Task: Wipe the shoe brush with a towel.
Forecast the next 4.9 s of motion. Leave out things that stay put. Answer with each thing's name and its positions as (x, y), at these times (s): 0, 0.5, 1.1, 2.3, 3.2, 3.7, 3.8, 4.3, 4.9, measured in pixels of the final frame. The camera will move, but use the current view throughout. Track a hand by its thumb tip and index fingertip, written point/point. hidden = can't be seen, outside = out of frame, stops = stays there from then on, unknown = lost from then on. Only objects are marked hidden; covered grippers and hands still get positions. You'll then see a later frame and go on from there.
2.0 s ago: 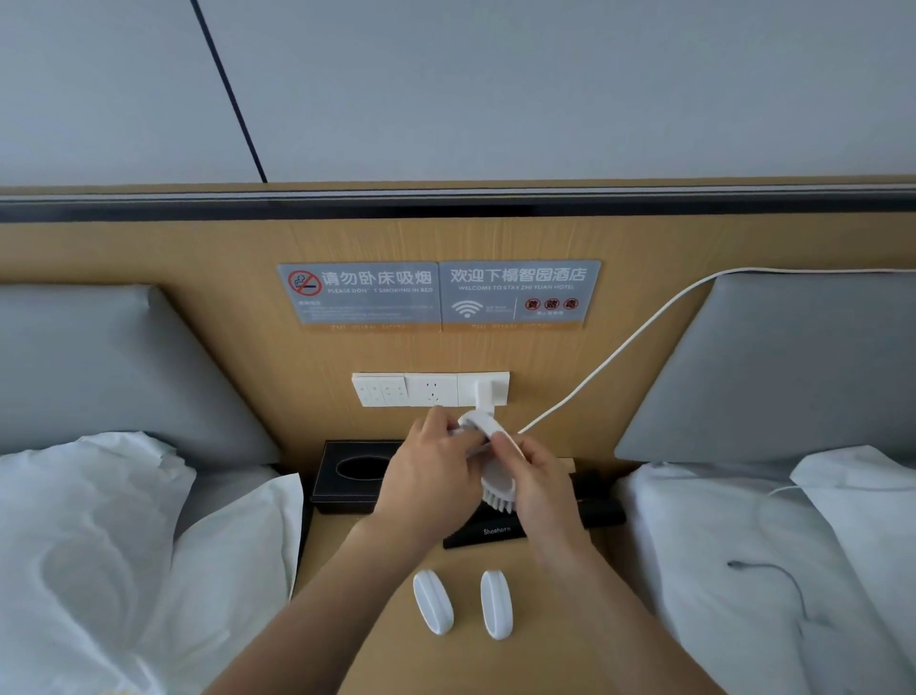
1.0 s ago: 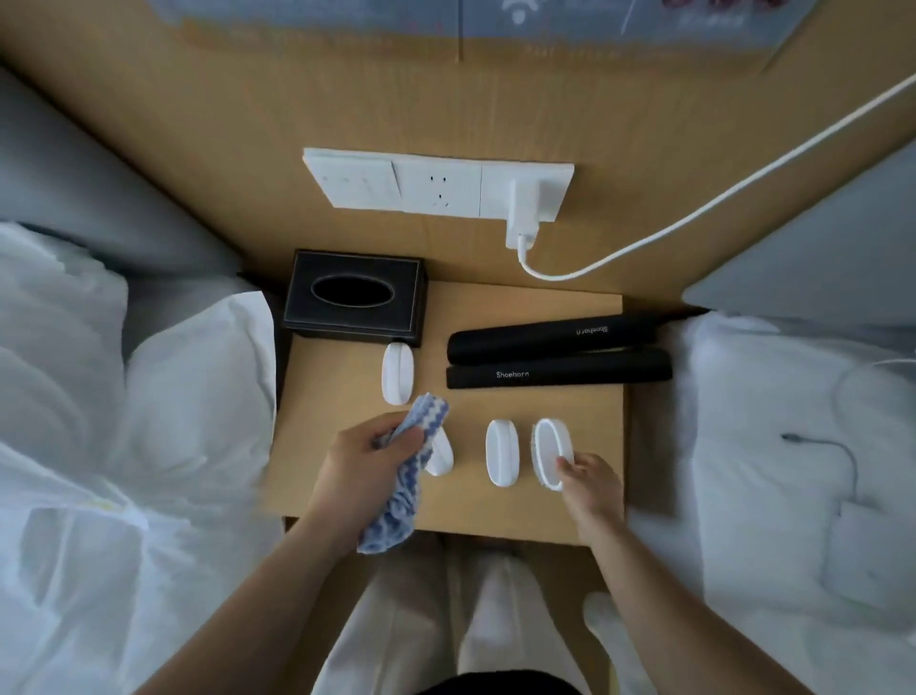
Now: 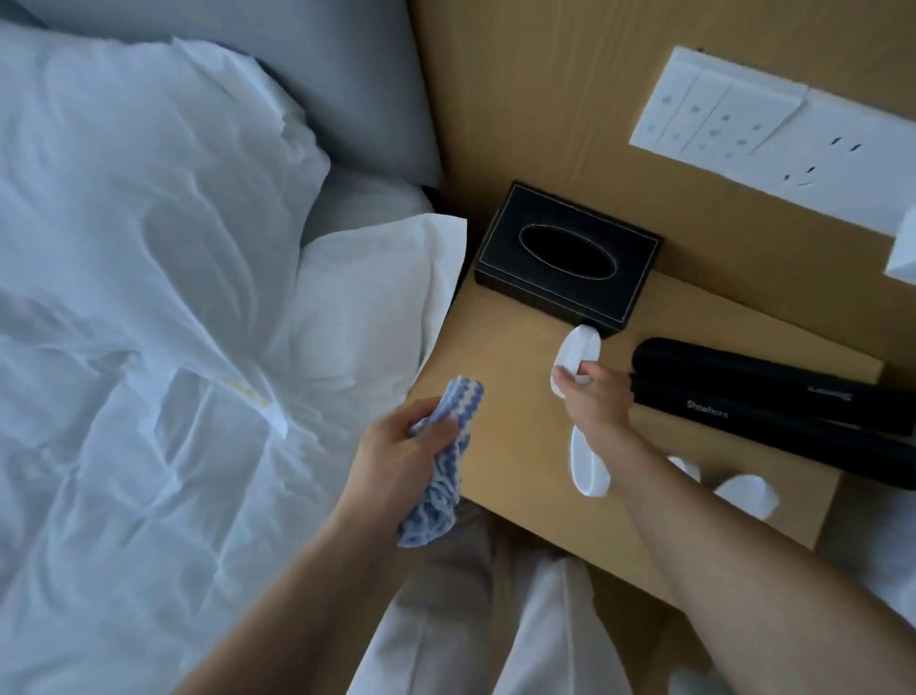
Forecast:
blue and white striped towel: (441, 466) (569, 260) outside hidden outside outside outside (615, 544) (451, 359)
white shoe brush: (575, 358) (588, 322) outside hidden outside outside outside (718, 507) (550, 445)
left hand: (457, 419)/(472, 409) (548, 273)/(561, 273) outside unknown
right hand: (554, 365)/(561, 381) (587, 336)/(580, 331) unknown

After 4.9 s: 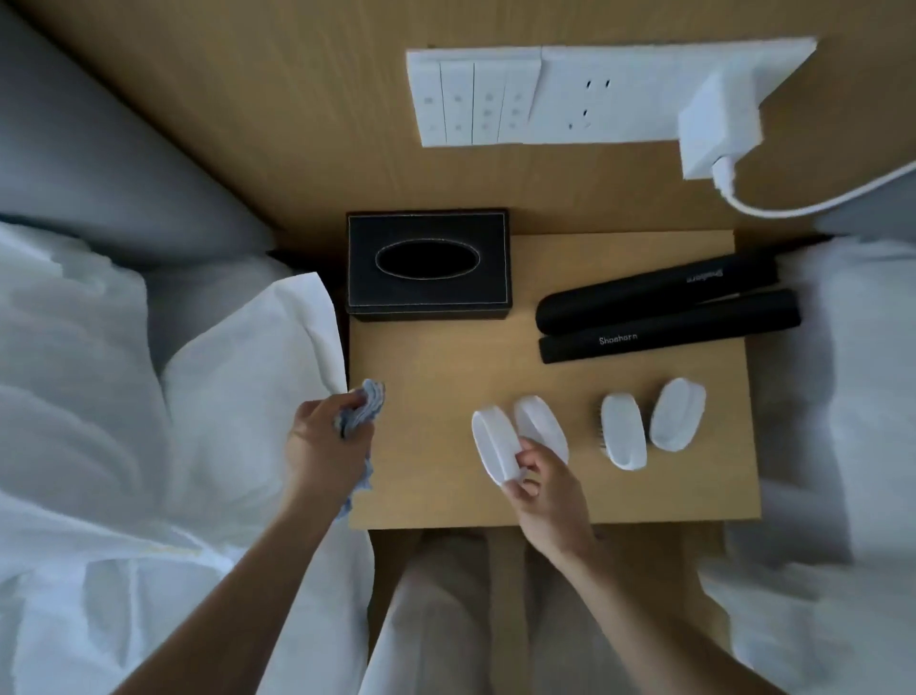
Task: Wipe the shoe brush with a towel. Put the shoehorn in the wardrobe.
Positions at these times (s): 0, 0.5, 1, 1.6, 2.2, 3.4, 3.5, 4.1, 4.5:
blue and white striped towel: (362, 418) (381, 399) (383, 402) (383, 402) (383, 402) hidden hidden hidden hidden
long black shoehorn: (655, 292) (655, 292) (655, 292) (664, 294) (785, 308) outside outside hidden hidden
long black shoehorn: (668, 327) (668, 327) (668, 327) (647, 333) (780, 355) hidden hidden hidden hidden
left hand: (362, 417)/(362, 394) (378, 426)/(371, 377) (566, 352)/(569, 332) (574, 304)/(566, 294) (667, 332)/(686, 330) unknown
right hand: (504, 474)/(509, 449) (513, 463)/(527, 438) (660, 355)/(660, 353) (692, 332)/(687, 332) (890, 324)/(871, 321) unknown

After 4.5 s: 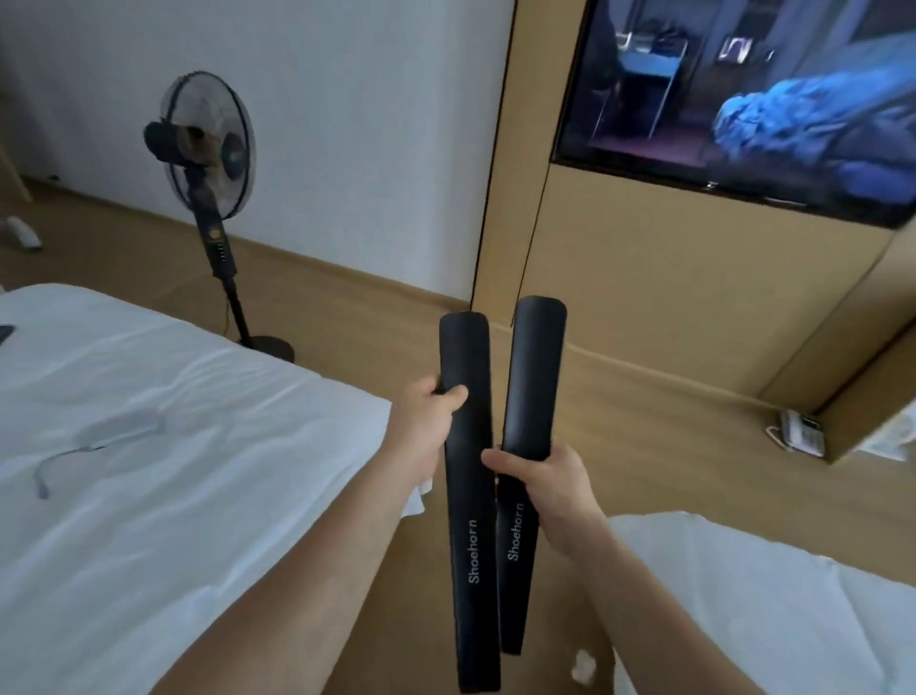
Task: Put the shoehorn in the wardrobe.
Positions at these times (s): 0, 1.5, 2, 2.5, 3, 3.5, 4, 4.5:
long black shoehorn: (471, 502) (388, 145) (336, 118) (288, 94) (204, 80) (119, 69) (49, 56) outside
long black shoehorn: (522, 473) (422, 128) (365, 99) (309, 73) (228, 60) (148, 50) (72, 38) outside
left hand: (464, 388)/(469, 386) (392, 137)/(393, 138) (345, 112)/(343, 101) (297, 87)/(297, 77) (217, 75)/(210, 64) (135, 63)/(126, 56) (71, 54)/(55, 40) outside
right hand: (481, 459)/(492, 456) (421, 128)/(417, 130) (364, 112)/(362, 100) (311, 86)/(310, 81) (230, 73)/(227, 69) (151, 63)/(148, 58) (78, 52)/(74, 47) outside

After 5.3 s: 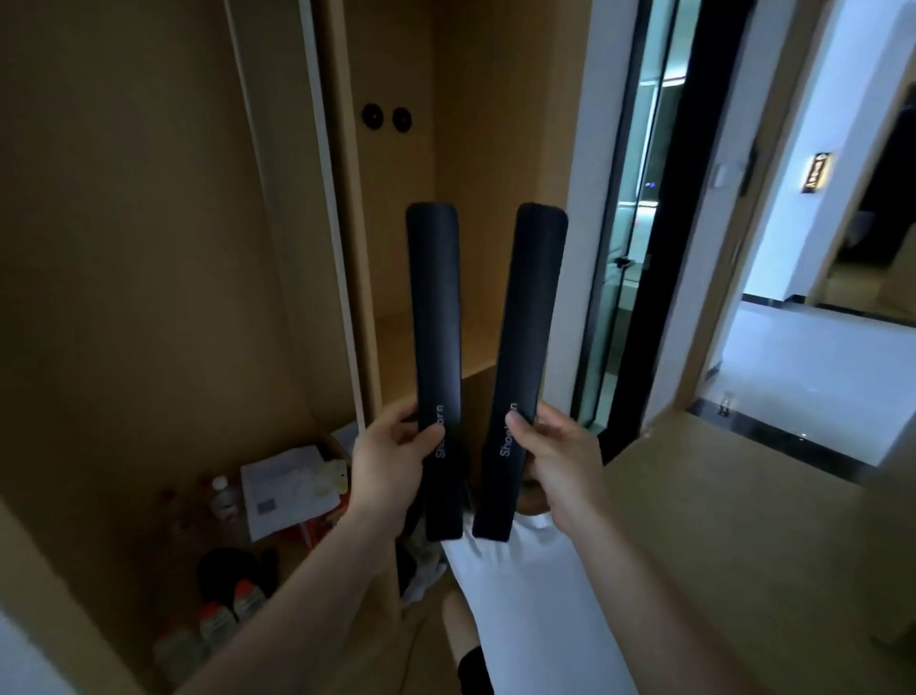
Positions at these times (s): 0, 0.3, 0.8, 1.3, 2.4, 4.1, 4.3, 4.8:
long black shoehorn: (438, 371) (420, 327) (408, 229) (409, 212) (343, 106) (287, 82) (289, 84) (297, 83)
long black shoehorn: (518, 371) (477, 327) (435, 243) (443, 224) (386, 128) (341, 104) (335, 92) (340, 90)
left hand: (438, 425)/(427, 391) (418, 379)/(407, 355) (407, 276)/(405, 261) (411, 255)/(410, 242) (349, 132)/(341, 122) (294, 127)/(288, 129) (301, 130)/(286, 136) (327, 127)/(284, 93)
right hand: (506, 417)/(504, 398) (470, 372)/(470, 355) (437, 275)/(447, 260) (449, 256)/(450, 241) (391, 147)/(390, 134) (353, 125)/(353, 128) (348, 112)/(348, 117) (342, 118)/(349, 122)

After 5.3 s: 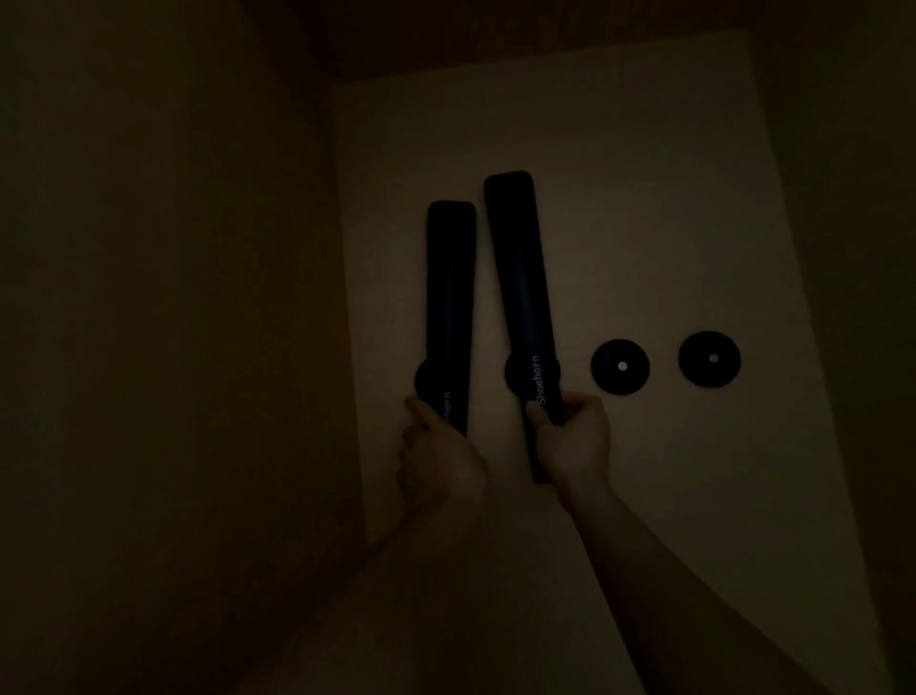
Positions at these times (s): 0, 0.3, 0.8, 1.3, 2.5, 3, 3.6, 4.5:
long black shoehorn: (448, 344) (433, 320) (433, 325) (433, 327) hidden hidden hidden hidden
left hand: (465, 436)/(400, 391) (471, 401)/(408, 387) (481, 433)/(405, 402) (500, 436)/(402, 419) unknown
right hand: (533, 401)/(560, 399) (517, 424)/(554, 405) (523, 444)/(556, 425) (571, 462)/(623, 435) unknown

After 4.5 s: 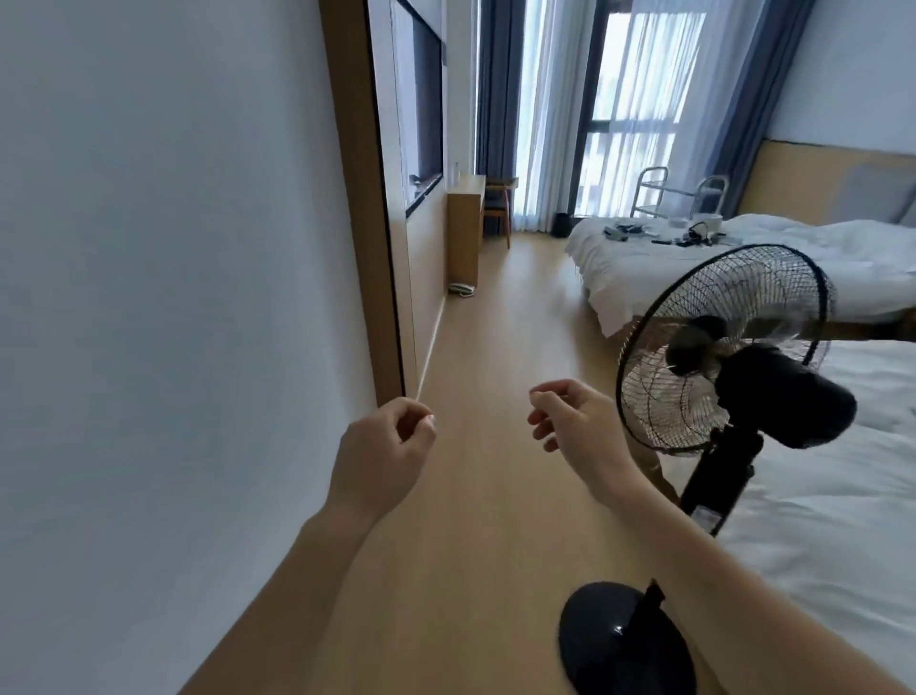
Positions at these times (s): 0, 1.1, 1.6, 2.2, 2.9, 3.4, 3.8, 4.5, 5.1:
left hand: (430, 415)/(437, 418) (473, 213)/(475, 214) (513, 189)/(514, 187) (582, 174)/(584, 175) (685, 177)/(684, 175) (755, 184)/(754, 185) (827, 181)/(827, 182) outside outside
right hand: (535, 397)/(530, 399) (504, 215)/(498, 211) (537, 191)/(533, 190) (606, 179)/(602, 178) (700, 180)/(697, 180) (771, 191)/(769, 190) (844, 191)/(841, 191) outside outside

